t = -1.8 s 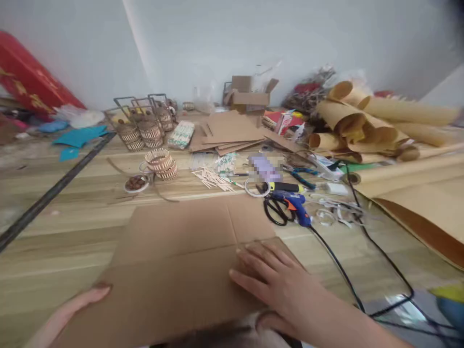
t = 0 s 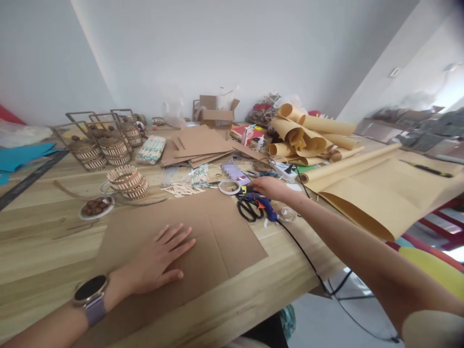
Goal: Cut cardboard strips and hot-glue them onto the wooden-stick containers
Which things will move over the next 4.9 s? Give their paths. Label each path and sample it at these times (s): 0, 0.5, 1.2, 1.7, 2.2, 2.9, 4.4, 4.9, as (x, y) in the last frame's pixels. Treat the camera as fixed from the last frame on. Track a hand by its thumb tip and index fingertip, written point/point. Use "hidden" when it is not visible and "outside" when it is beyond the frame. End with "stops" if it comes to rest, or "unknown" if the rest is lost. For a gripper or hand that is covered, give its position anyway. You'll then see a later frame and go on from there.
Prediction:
black and yellow utility knife: (250, 189) (253, 186) (211, 229) (197, 215) (206, 212) stops
left hand: (183, 276)/(196, 240) (185, 276)/(197, 241) (184, 269)/(188, 229) (184, 269)/(187, 230) (184, 176)/(186, 172) unknown
right hand: (254, 190)/(246, 190) (265, 189)/(257, 188) (207, 215)/(199, 216) (203, 218)/(197, 211) (188, 249)/(189, 248) (181, 254)/(187, 249) (184, 250)/(186, 245) (183, 250)/(186, 245)

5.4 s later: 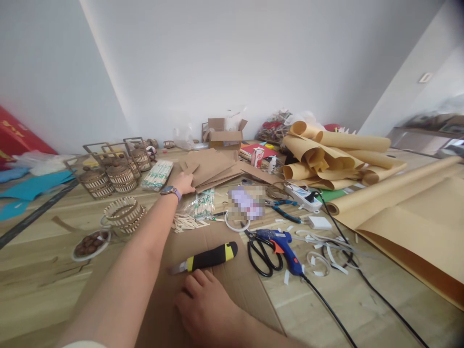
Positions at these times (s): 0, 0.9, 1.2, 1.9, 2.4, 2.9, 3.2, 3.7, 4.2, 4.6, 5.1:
long cardboard template strip: (199, 168) (198, 312) (200, 333) (203, 345) outside outside outside outside outside outside outside
left hand: (197, 184)/(196, 178) (153, 334)/(161, 303) outside/(158, 345) outside outside outside outside outside outside outside outside
right hand: (177, 316)/(181, 307) outside (228, 313)/(220, 295) (276, 327)/(263, 323) (275, 332)/(261, 326) (274, 333)/(261, 325) (282, 329)/(261, 318) (284, 329)/(260, 322) (295, 343)/(260, 322) (296, 345)/(259, 319) (291, 340)/(257, 317)

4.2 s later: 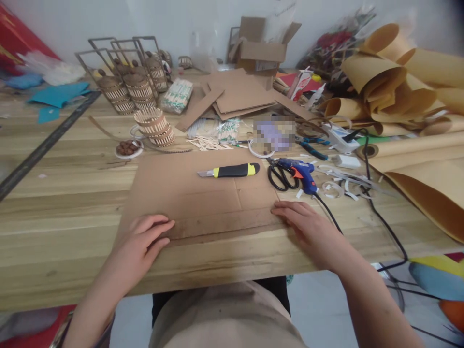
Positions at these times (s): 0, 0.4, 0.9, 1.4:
left hand: (168, 235)/(174, 225) (167, 235)/(175, 225) (166, 233)/(183, 229) (165, 238)/(184, 228)
right hand: (297, 227)/(271, 214) (297, 229)/(270, 213) (294, 226)/(268, 212) (276, 219)/(268, 213)

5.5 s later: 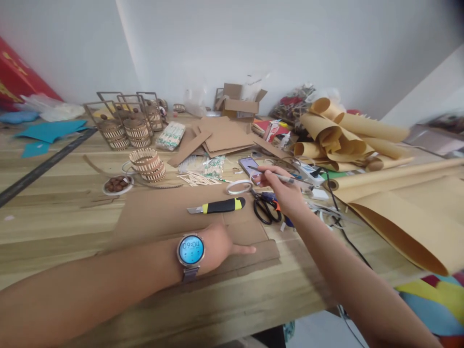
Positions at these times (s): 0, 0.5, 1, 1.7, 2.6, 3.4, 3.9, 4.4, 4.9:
long cardboard template strip: hidden (217, 267) (217, 267) (217, 267) (217, 267) (212, 262) (215, 262) (209, 262) (209, 264)
pen: (279, 176) (289, 192) (288, 210) (278, 220) (273, 232) (285, 249) (283, 250) (281, 245) (281, 246)
white tape roll: (239, 187) (238, 191) (234, 188) (232, 206) (181, 188) (211, 172) stops
right hand: (263, 171)/(258, 170) (264, 181)/(258, 179) (263, 194)/(257, 191) (246, 218)/(269, 209) (253, 224)/(257, 221) (268, 248)/(264, 245) (278, 254)/(266, 254) (284, 257)/(273, 258) (281, 257)/(274, 261)

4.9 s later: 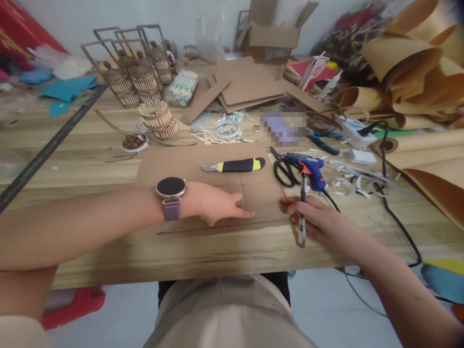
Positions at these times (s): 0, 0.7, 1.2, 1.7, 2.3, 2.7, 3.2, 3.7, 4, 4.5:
pen: (302, 208) (301, 209) (301, 211) (299, 209) (301, 209) (358, 254) (281, 251) (270, 249) (293, 237) (392, 257)
right hand: (299, 218)/(291, 221) (301, 219)/(289, 220) (303, 221)/(291, 222) (305, 220)/(289, 220) (303, 216)/(285, 216) (326, 254)/(295, 227) (251, 238)/(249, 241) (243, 236)/(240, 239) (264, 228)/(262, 232) (325, 226)/(327, 227)

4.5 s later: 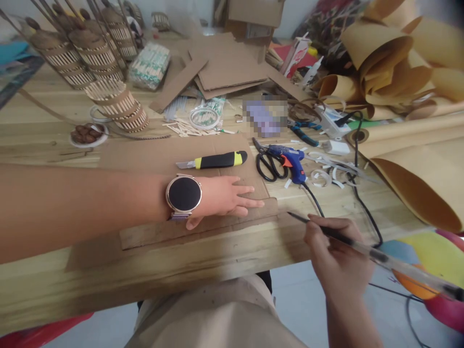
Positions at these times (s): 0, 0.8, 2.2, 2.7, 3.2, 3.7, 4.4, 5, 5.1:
long cardboard template strip: (204, 221) (205, 222) (204, 221) (204, 222) (204, 221) (212, 219) stops
pen: (366, 251) (243, 249) (367, 255) (282, 237) (282, 235) (192, 280) (156, 277) (239, 262) (262, 256)
left hand: (200, 216)/(238, 223) (196, 217)/(233, 221) (196, 211)/(235, 219) (184, 210)/(220, 222) (142, 214)/(169, 235) (143, 213)/(176, 233) (146, 214)/(176, 232) (145, 214)/(180, 233) (149, 214)/(182, 232)
right hand: (305, 222)/(307, 223) (217, 241)/(213, 245) (315, 218)/(312, 215) (267, 219)/(260, 212) (265, 218)/(261, 209) (163, 267)/(150, 273) (131, 263)/(120, 268) (205, 243)/(202, 245) (224, 242)/(222, 241)

